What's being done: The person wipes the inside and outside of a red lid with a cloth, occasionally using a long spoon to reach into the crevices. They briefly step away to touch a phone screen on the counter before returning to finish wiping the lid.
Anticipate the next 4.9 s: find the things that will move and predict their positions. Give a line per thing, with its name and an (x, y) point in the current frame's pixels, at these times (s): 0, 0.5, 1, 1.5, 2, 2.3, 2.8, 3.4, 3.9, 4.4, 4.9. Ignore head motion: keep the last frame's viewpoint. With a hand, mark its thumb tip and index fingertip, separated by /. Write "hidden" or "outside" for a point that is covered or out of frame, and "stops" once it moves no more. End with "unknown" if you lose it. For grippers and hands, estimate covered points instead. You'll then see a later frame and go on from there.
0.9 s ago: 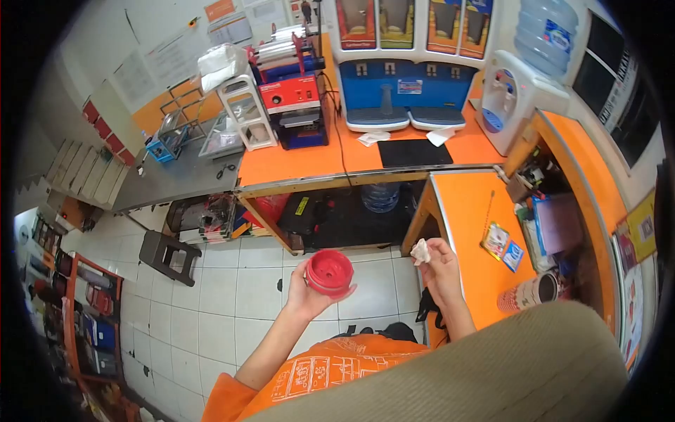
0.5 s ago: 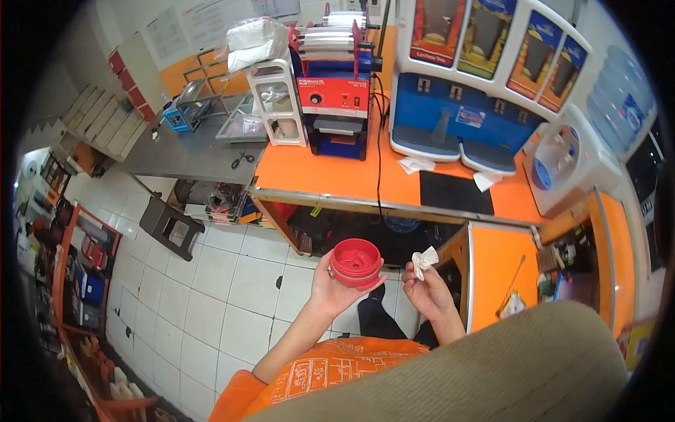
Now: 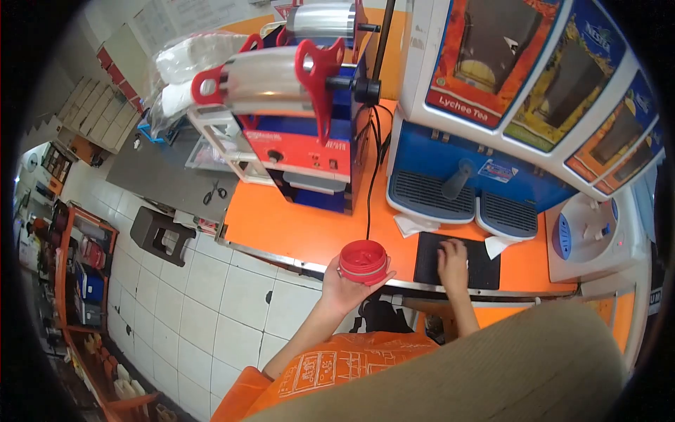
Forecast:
red round lid: (363, 262) (376, 236) (378, 226) (392, 245) (396, 237) (392, 235) (392, 235) hidden hidden hidden hidden
small crumpled white tissue: (441, 252) (459, 263) (459, 263) (459, 263) hidden hidden hidden hidden hidden hidden hidden
white tissue: (412, 225) (414, 228) (404, 234) (480, 261) (447, 286) hidden hidden hidden hidden hidden hidden
white tissue: (496, 246) (496, 246) (496, 246) (498, 241) (469, 253) (468, 254) hidden hidden hidden hidden hidden
left hand: (345, 247)/(372, 244) (361, 205)/(386, 201) (383, 200)/(396, 198) (402, 255)/(405, 230) (409, 260)/(410, 223) (442, 265)/(450, 239) (400, 260)/(412, 241) (159, 276)/(166, 261) (156, 288)/(161, 294) (142, 241)/(142, 247) (141, 232)/(142, 238)
right hand: (441, 250)/(444, 241) (414, 234)/(417, 224) (423, 243)/(421, 235) (492, 237)/(497, 237) (452, 254)/(455, 253) (502, 236)/(484, 244) (387, 264)/(391, 262) (163, 292)/(161, 281) (190, 143)/(194, 139) (237, 112)/(243, 107) (240, 108)/(244, 101)

